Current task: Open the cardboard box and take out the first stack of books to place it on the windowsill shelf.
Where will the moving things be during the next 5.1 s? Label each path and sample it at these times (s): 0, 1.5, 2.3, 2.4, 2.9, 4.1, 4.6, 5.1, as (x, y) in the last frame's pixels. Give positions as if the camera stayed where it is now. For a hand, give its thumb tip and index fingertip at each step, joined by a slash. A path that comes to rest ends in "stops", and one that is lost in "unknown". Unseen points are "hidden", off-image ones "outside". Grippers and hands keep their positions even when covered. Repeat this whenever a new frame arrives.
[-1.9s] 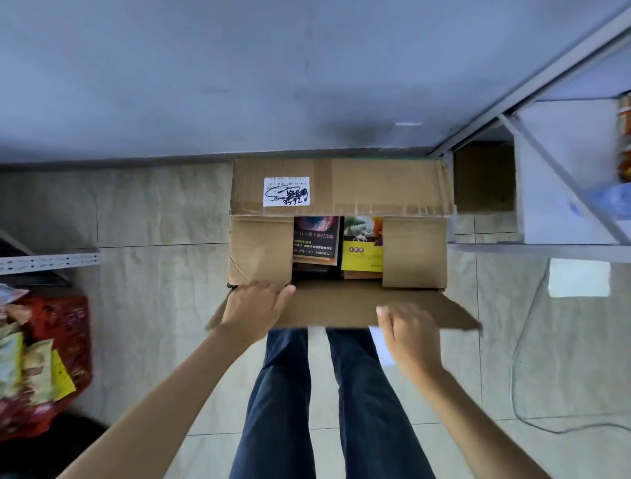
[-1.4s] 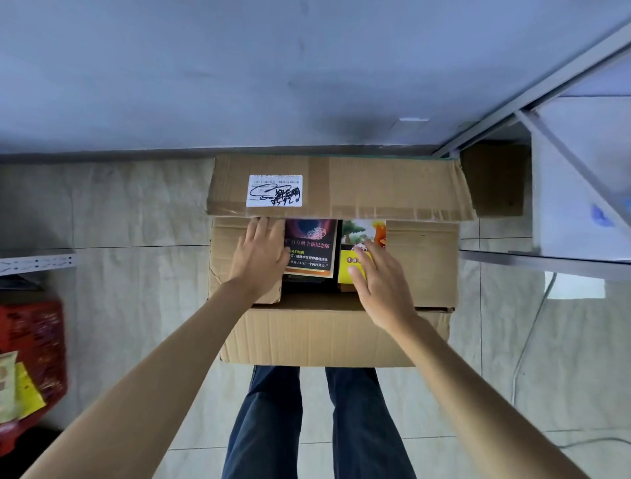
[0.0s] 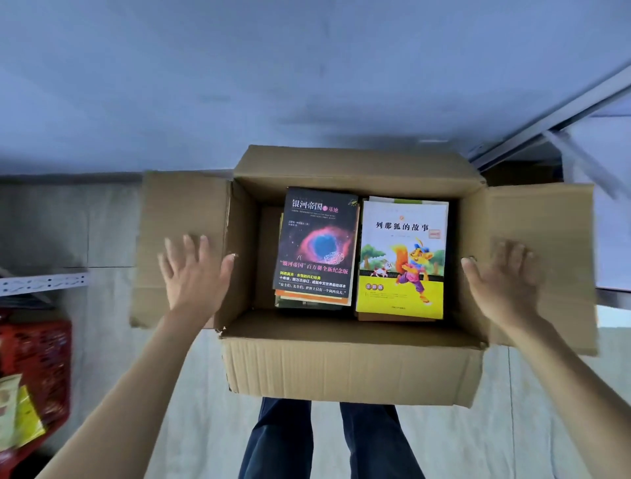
book stack with black nebula cover: (317, 247) (315, 247) (308, 252) (305, 256) (286, 250) hidden hidden hidden
left hand: (227, 255)/(199, 237) (283, 217)/(293, 245) (280, 229)/(289, 253) (282, 226)/(289, 253) (250, 230)/(277, 239) unknown
right hand: (469, 261)/(503, 247) (326, 257)/(348, 249) (329, 253)/(343, 269) (327, 256)/(335, 273) (312, 248)/(330, 250) unknown

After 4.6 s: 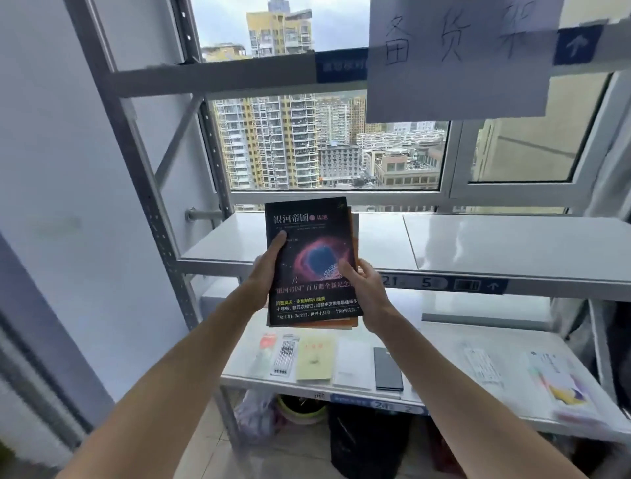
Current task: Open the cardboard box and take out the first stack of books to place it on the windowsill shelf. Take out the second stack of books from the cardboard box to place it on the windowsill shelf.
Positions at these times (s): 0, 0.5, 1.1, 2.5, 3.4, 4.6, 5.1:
book stack with black nebula cover: (312, 262) (242, 213) (243, 216) (245, 226) stops
left hand: (287, 233)/(303, 253) (216, 187)/(238, 200) (216, 189)/(227, 197) (295, 215)/(296, 217) outside outside outside
right hand: (337, 263)/(339, 263) (255, 213)/(262, 208) (245, 219)/(255, 208) (326, 236)/(344, 237) outside unknown

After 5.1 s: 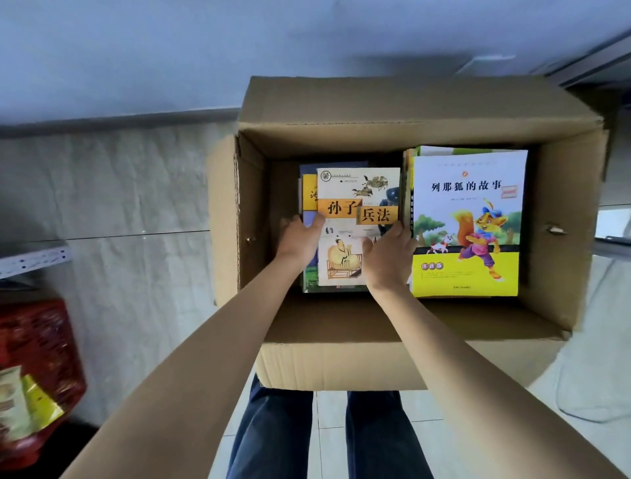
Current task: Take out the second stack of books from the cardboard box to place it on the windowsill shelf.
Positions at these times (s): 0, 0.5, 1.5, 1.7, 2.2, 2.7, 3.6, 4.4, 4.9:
book stack with white and orange Art of War cover: (353, 227) (352, 228) (318, 215) (206, 245) hidden hidden hidden hidden hidden
left hand: (320, 210)/(305, 214) (319, 196)/(324, 221) (254, 185)/(260, 201) outside/(104, 227) unknown
right hand: (368, 235)/(401, 220) (360, 241)/(390, 220) (344, 259)/(345, 235) (262, 344)/(289, 266) unknown

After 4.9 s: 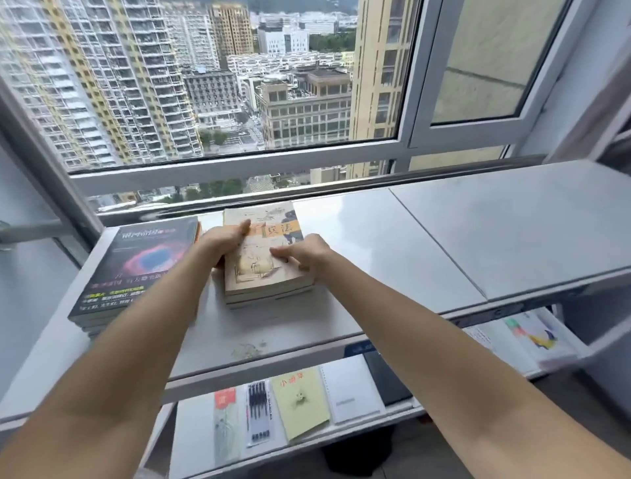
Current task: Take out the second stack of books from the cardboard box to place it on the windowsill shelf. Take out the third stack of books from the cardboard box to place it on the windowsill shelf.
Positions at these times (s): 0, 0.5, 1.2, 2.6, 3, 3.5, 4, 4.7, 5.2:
left hand: (253, 219)/(237, 244) (335, 208)/(319, 212) outside outside outside outside outside outside outside
right hand: (267, 250)/(282, 255) (416, 255)/(427, 252) outside outside outside outside outside outside outside

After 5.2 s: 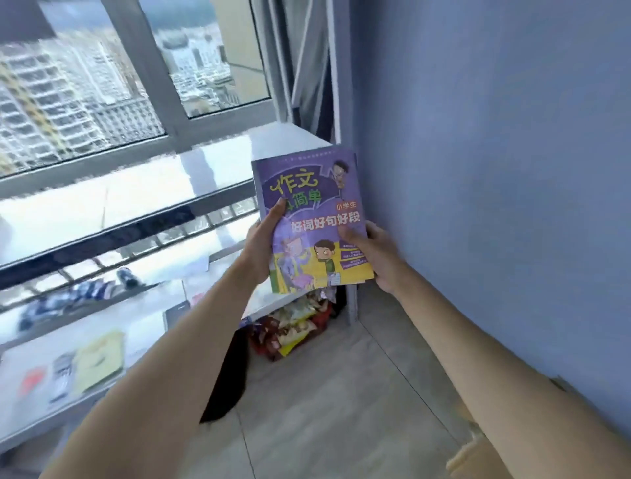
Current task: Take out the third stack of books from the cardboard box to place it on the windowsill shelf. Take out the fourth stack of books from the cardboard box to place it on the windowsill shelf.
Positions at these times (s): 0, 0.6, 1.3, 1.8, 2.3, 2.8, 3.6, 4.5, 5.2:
book stack with purple cartoon cover: (314, 219) (5, 220) outside (3, 184) (26, 203) stops
book stack with green and blue cartoon cover: (540, 467) (540, 467) (540, 467) (540, 467) (540, 467) (540, 467) (540, 467) (540, 467) (529, 475)
left hand: (285, 203)/(301, 214) outside/(16, 211) outside outside/(6, 182) (17, 189)/(17, 210) (26, 161)/(12, 173) (389, 257)/(391, 252) (537, 434)/(526, 432) (539, 450)/(525, 455)
right hand: (338, 233)/(338, 231) (51, 223)/(68, 221) (14, 203)/(35, 187) (17, 187)/(33, 184) (27, 195)/(48, 201) (72, 174)/(98, 179) (459, 306)/(480, 314) (580, 474)/outside outside

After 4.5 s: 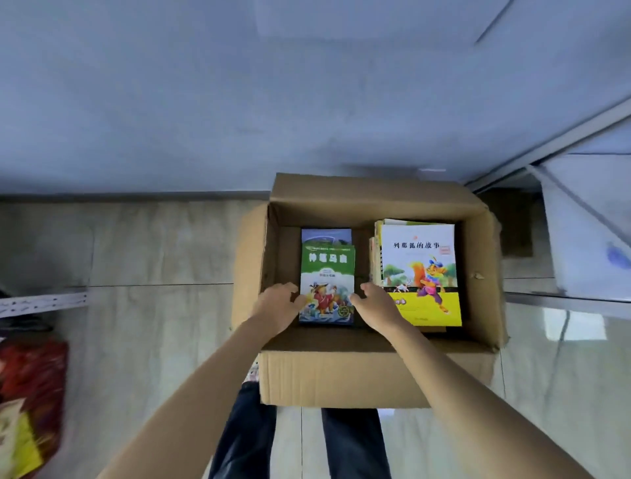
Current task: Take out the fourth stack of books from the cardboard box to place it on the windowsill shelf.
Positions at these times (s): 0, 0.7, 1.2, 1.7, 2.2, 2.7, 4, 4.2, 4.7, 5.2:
book stack with green and blue cartoon cover: (327, 281) (326, 284) (315, 274) outside hidden hidden hidden hidden hidden hidden
left hand: (303, 294)/(296, 290) (318, 262)/(314, 270) (288, 242)/(294, 253) unknown
right hand: (350, 291)/(360, 290) (337, 280)/(340, 283) (332, 263)/(348, 267) unknown

